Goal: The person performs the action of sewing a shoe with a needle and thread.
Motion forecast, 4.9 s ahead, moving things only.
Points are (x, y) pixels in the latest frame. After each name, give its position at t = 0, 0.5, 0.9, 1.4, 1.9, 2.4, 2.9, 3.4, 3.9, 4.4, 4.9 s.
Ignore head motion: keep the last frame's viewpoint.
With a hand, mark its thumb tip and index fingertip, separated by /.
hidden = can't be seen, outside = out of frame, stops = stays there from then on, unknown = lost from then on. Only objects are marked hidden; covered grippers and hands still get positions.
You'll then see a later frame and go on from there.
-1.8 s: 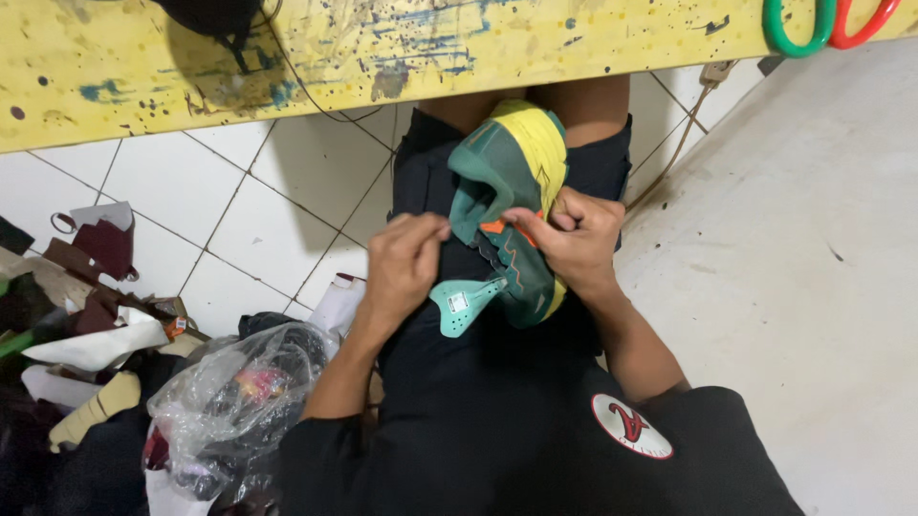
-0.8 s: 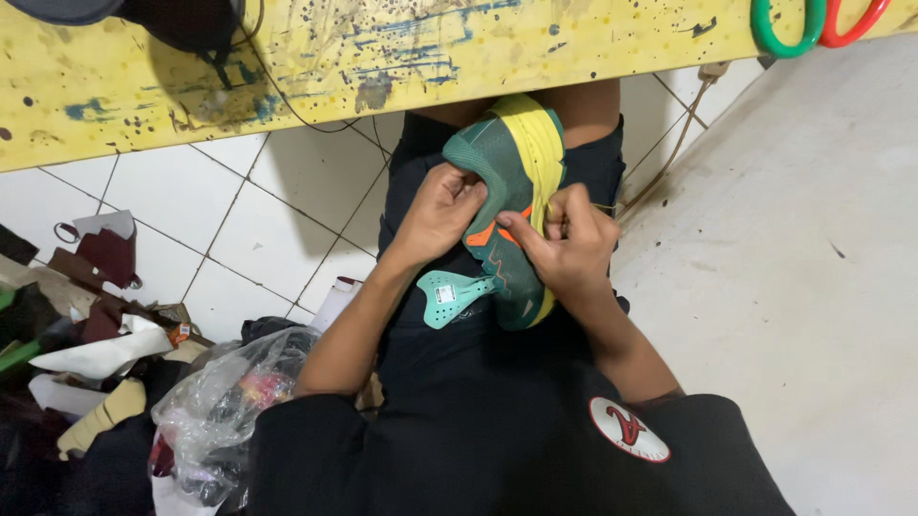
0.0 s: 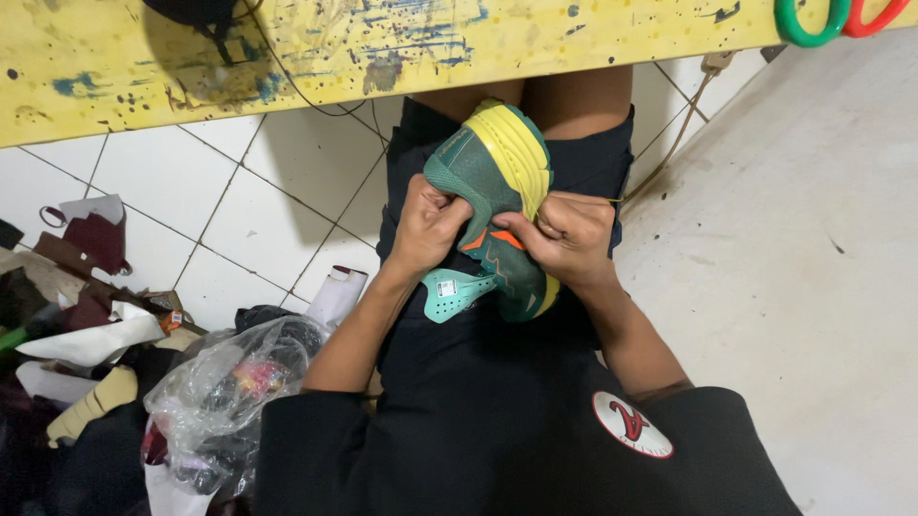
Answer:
needle with yellow thread: (608, 201) (600, 165) (577, 158) (576, 158) (575, 157) hidden hidden hidden hidden (596, 155) (583, 159)
left hand: (472, 199)/(476, 215) (506, 189)/(497, 190) (507, 194)/(500, 195) (491, 200)/(482, 207) (491, 198)/(469, 220) (492, 194)/(479, 229) (498, 208)/(500, 203) (472, 189)/(485, 192) (503, 188)/(503, 201) (496, 190)/(501, 193) (506, 186)/(498, 196)
right hand: (495, 213)/(563, 244) (637, 145)/(657, 114) (530, 202)/(522, 190) (537, 197)/(522, 182) (540, 202)/(518, 184) (536, 185)/(546, 187) (562, 175)/(568, 178) (543, 193)/(558, 176) (573, 189)/(572, 183) (571, 183)/(553, 171) (602, 198)/(588, 205)

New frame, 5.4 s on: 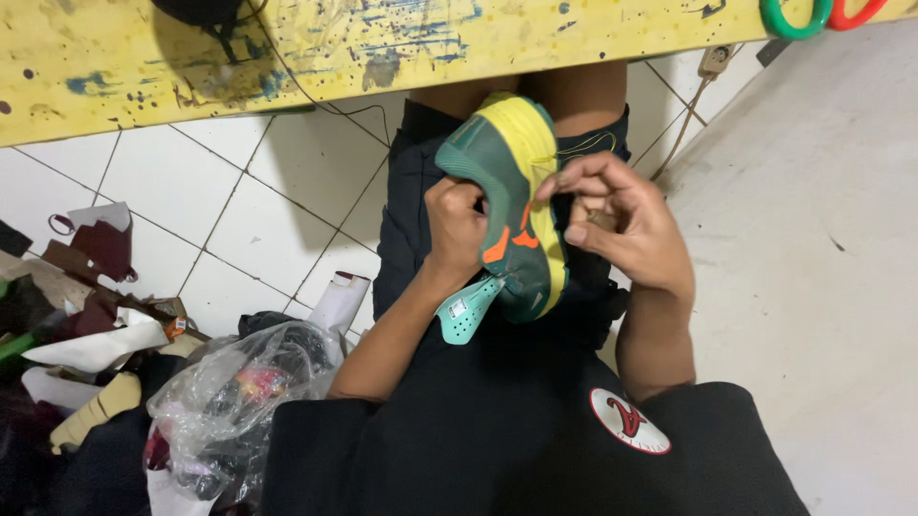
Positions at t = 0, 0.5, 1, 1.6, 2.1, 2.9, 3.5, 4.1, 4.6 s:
needle with yellow thread: (577, 149) (581, 142) (561, 147) (620, 166) (591, 167) stops
left hand: (499, 197)/(483, 215) (505, 195)/(489, 217) (506, 189)/(491, 214) (429, 166)/(462, 145) (445, 159)/(448, 207) (521, 242)/(481, 243) (470, 175)/(475, 155) (489, 199)/(470, 224) (467, 201)/(467, 234)
right hand: (561, 230)/(559, 178) (552, 160)/(543, 149) (555, 152)/(556, 156) (892, 185)/(879, 190) (750, 130)/(777, 95) (487, 247)/(537, 165) (498, 225)/(562, 225) (496, 219)/(561, 231) (495, 219)/(553, 227)

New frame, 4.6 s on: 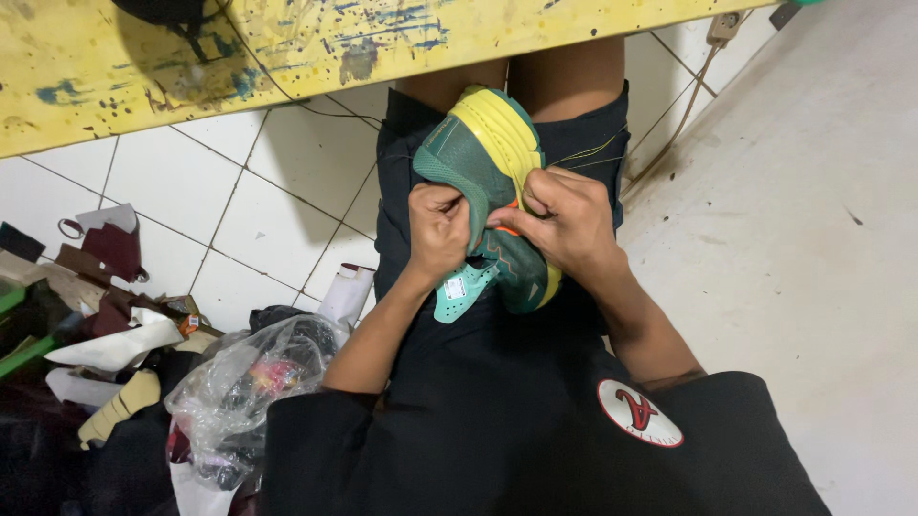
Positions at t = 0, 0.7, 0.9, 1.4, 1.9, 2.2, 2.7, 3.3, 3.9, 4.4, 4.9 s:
green and yellow sneaker: (495, 193) (496, 194) (495, 195) (490, 195) (489, 193) (493, 194) (510, 212) (515, 199) (523, 202) (531, 200) (521, 195)
needle with yellow thread: (582, 155) (581, 125) (569, 131) (564, 132) (561, 127) (550, 130) hidden hidden hidden hidden (572, 130)
left hand: (460, 193)/(462, 227) (492, 192)/(483, 180) (480, 204)/(473, 199) (480, 201)/(472, 202) (477, 201)/(470, 207) (484, 195)/(466, 217) (469, 184)/(488, 201) (486, 170)/(493, 170) (493, 176)/(502, 172) (508, 167)/(508, 164) (513, 180)/(486, 207)
right hand: (487, 213)/(548, 219) (673, 129)/(675, 92) (541, 203)/(533, 184) (531, 188)/(512, 177) (533, 187)/(511, 170) (525, 179)/(524, 179) (533, 171)/(538, 161) (548, 173)/(546, 160) (561, 173)/(565, 163) (588, 167)/(579, 156) (601, 153)/(593, 161)

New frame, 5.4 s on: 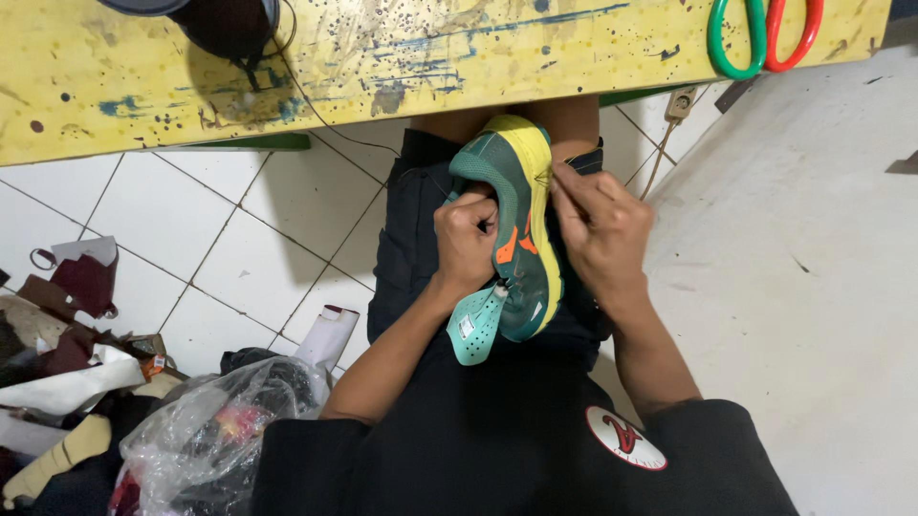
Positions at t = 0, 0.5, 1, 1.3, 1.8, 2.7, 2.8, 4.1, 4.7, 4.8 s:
green and yellow sneaker: (516, 225) (520, 223) (511, 221) (515, 223) (499, 223) (517, 214) (516, 216) (486, 222) stops
needle with yellow thread: (551, 172) (548, 173) (582, 197) (576, 198) (543, 207) (564, 181) (558, 187) (545, 191) stops
left hand: (503, 207)/(478, 239) (506, 205)/(486, 238) (445, 177)/(459, 199) (480, 198)/(481, 168) (503, 226)/(482, 243) (509, 195)/(511, 196) (499, 196)/(507, 198) (471, 222)/(464, 227) (472, 218)/(455, 236) (471, 217)/(455, 237)
right hand: (555, 180)/(551, 166) (560, 167)/(557, 167) (624, 217)/(640, 230) (666, 262)/(673, 235) (499, 231)/(555, 232) (520, 213)/(554, 179) (518, 214)/(549, 192) (576, 201)/(562, 173) (518, 215)/(502, 198) (519, 213)/(502, 196)

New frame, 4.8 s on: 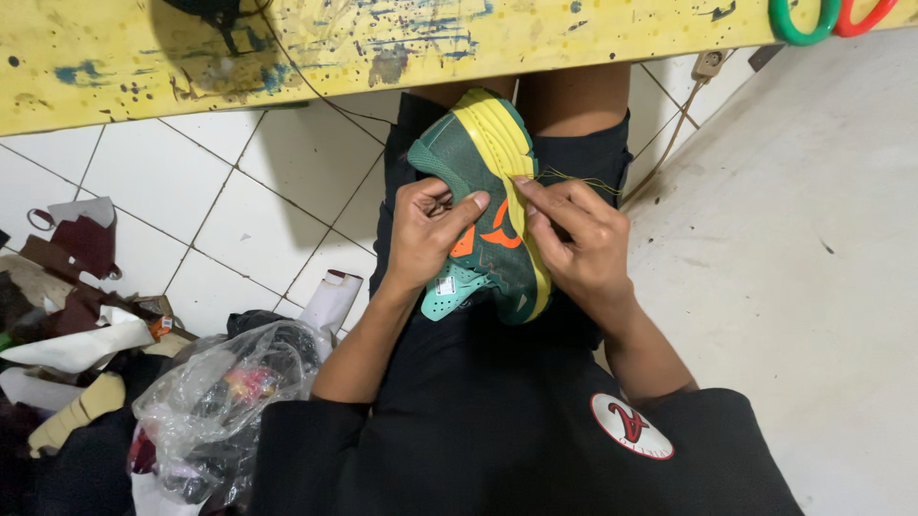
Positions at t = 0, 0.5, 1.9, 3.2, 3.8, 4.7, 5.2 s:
green and yellow sneaker: (491, 204) (490, 202) (508, 208) (519, 206) (509, 203) (514, 200) (516, 200)
needle with yellow thread: (571, 178) (519, 175) hidden hidden (558, 195) (556, 152) (558, 156)
left hand: (480, 200)/(463, 222) (479, 199)/(456, 223) (483, 207)/(483, 204) (500, 187)/(505, 198) (510, 198)/(494, 213) (525, 194)/(506, 212) (532, 193)/(513, 208)
right hand: (534, 200)/(516, 181) (533, 192)/(514, 177) (542, 184)/(553, 183) (559, 181)/(563, 185) (559, 202)/(558, 211) (551, 161)/(547, 156) (555, 163)/(555, 163)

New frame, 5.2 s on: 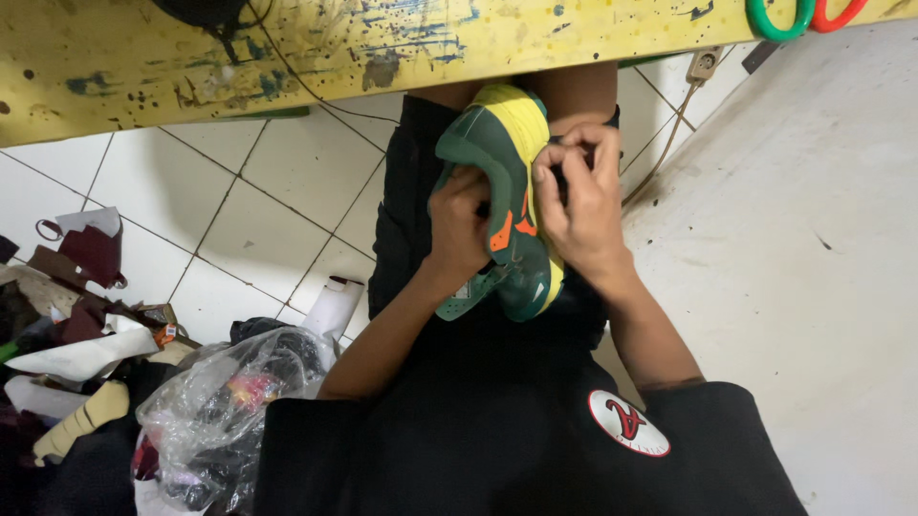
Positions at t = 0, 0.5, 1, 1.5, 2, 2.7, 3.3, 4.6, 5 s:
green and yellow sneaker: (509, 199) (503, 205) (503, 201) (486, 204) (501, 200) (492, 204) (492, 203) (501, 201) (515, 207)
needle with yellow thread: (548, 155) (634, 167) (546, 172) (592, 189) (600, 189) (599, 191) (572, 177) hidden hidden
left hand: (525, 192)/(506, 207) (487, 198)/(460, 227) (484, 204)/(463, 230) (356, 213)/(355, 241) (483, 193)/(491, 192) (474, 192)/(458, 217) (482, 189)/(483, 191) (489, 188)/(493, 191) (490, 193)/(491, 188)
right hand: (544, 161)/(545, 161) (817, 153)/(795, 188) (507, 230)/(547, 147) (491, 212)/(546, 236) (503, 208)/(540, 218) (497, 216)/(539, 215) (546, 213)/(531, 194) (536, 183)/(537, 193) (542, 183)/(536, 172)

